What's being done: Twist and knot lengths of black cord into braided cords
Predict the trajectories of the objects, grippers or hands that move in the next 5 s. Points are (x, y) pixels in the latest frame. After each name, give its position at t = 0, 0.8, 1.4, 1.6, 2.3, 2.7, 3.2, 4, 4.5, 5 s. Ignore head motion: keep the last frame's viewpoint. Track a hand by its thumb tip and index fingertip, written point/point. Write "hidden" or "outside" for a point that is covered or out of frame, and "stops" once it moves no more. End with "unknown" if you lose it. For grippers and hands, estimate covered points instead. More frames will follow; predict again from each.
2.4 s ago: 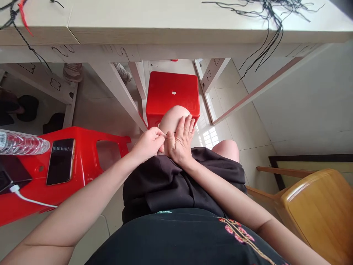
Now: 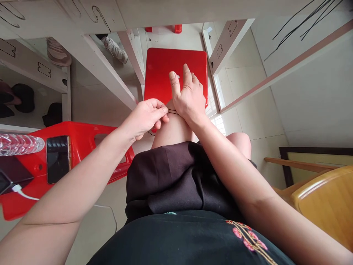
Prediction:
thin black twisted cord: (172, 111) (170, 113) (166, 114) (165, 115) (160, 115) (161, 115) (161, 117) stops
left hand: (167, 111)/(166, 113) (164, 117)/(165, 117) (151, 114)/(152, 112) (152, 115)/(154, 115) (152, 117)/(150, 117) (150, 112)/(150, 117) (149, 118)/(148, 117) (149, 120)/(148, 119) (149, 111)/(149, 123) (150, 118)/(148, 122)
right hand: (170, 73)/(184, 65) (171, 74)/(185, 65) (170, 74)/(185, 64) (171, 76)/(184, 62) (168, 79)/(180, 70) (169, 79)/(180, 71) (169, 79)/(179, 70) stops

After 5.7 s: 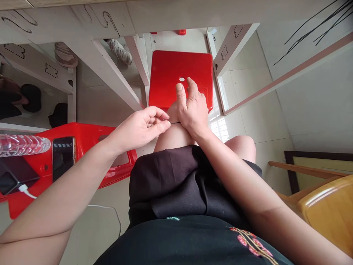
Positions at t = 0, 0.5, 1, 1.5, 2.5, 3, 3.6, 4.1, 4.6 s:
thin black twisted cord: (173, 123) (180, 122) (185, 122) (193, 132) (199, 135) (193, 133) (194, 138) (195, 134) (197, 130)
left hand: (170, 124)/(169, 121) (177, 123)/(180, 126) (182, 121)/(179, 126) (190, 132)/(187, 136) (199, 135)/(191, 140) (194, 134)/(181, 141) (194, 141)/(188, 144) (189, 131)/(176, 139) (189, 133)/(181, 134)
right hand: (178, 85)/(184, 78) (188, 86)/(187, 75) (189, 121)/(190, 109) (195, 137)/(194, 138) (205, 135)/(205, 139) (196, 138)/(199, 140) (199, 133)/(201, 137) (202, 143)/(210, 148) (233, 141)/(228, 134)

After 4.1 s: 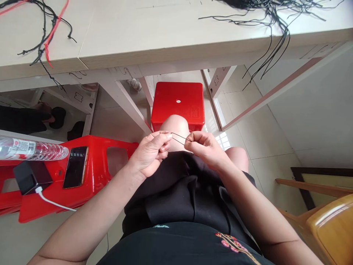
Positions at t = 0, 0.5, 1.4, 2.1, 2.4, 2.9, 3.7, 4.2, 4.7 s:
thin black twisted cord: (178, 138) (179, 135) (178, 135) (177, 144) (175, 145) outside (136, 7) stops
left hand: (173, 135)/(164, 141) (172, 136)/(168, 137) (176, 136)/(168, 143) (167, 143)/(173, 147) (176, 139)/(182, 143) (118, 6)/(117, 12) (126, 17)/(123, 10) (127, 17)/(126, 12) (127, 18)/(126, 13)
right hand: (184, 145)/(190, 149) (206, 143)/(204, 139) (176, 142)/(175, 146) (192, 134)/(196, 139) (185, 136)/(188, 141) outside/(159, 9) (147, 13)/outside (149, 12)/(146, 1) (148, 12)/outside

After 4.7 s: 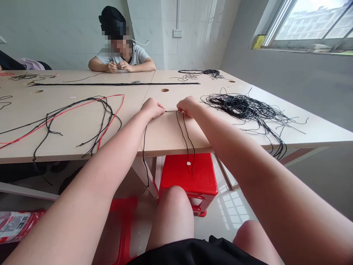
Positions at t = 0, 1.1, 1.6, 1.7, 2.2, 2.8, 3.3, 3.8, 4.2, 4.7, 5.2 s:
thin black twisted cord: (173, 111) (187, 246) (197, 250) (195, 247) (186, 238) (188, 238) (176, 234) (174, 237) (179, 215) (216, 246) outside
left hand: (165, 115)/(164, 112) (186, 250)/(189, 234) (190, 254)/(191, 238) (191, 252)/(193, 245) (186, 239)/(185, 236) (188, 244)/(187, 235) (174, 238)/(176, 238) (167, 236)/(162, 235) (179, 202)/(174, 208) (223, 222)/(208, 220) outside
right hand: (179, 112)/(179, 107) (191, 258)/outside outside outside (191, 259)/outside (196, 251)/(189, 259) (181, 254)/(173, 249) (214, 245)/(204, 241) outside/(180, 249) outside/(161, 264) (225, 263)/(247, 220)

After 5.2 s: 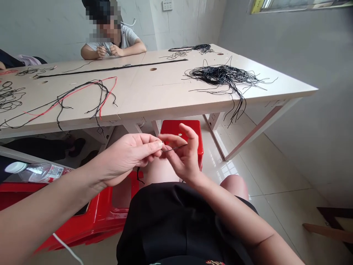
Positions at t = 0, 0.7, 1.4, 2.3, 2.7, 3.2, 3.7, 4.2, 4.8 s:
thin black twisted cord: (167, 150) (167, 156) (173, 153) (175, 149) (173, 155) (169, 154) (164, 152) (172, 151) (169, 145)
left hand: (166, 146)/(161, 153) (174, 149)/(168, 155) (174, 150)/(171, 153) (172, 148)/(171, 152) (171, 149)/(169, 153) (166, 146)/(164, 151) (164, 144)/(162, 152) (176, 145)/(170, 154) (169, 140)/(167, 144)
right hand: (166, 148)/(178, 126) (166, 166)/(166, 173) (174, 148)/(175, 151) (171, 153)/(173, 148) (173, 151)/(172, 150) (177, 163)/(173, 162) (169, 164)/(170, 169) (174, 146)/(172, 148) (174, 158)/(173, 158)

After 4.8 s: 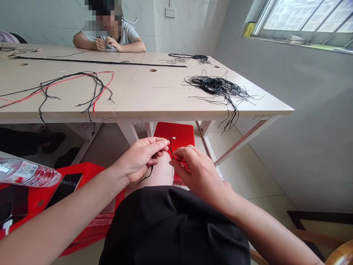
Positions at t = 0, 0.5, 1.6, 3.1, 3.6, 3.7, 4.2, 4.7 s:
thin black twisted cord: (170, 148) (168, 151) (171, 154) (172, 150) (174, 151) stops
left hand: (170, 143)/(168, 146) (164, 145)/(163, 145) (170, 150)/(169, 152) (171, 149)/(169, 151) (174, 152)/(172, 154) (173, 152)/(172, 155) (175, 154)/(173, 157) (175, 152)/(170, 160)
right hand: (175, 161)/(174, 161) (176, 162)/(173, 163) (171, 148)/(175, 151) (174, 158)/(170, 158) (178, 157)/(170, 160) (177, 157)/(170, 162) (177, 160)/(171, 165) (176, 160)/(173, 166)

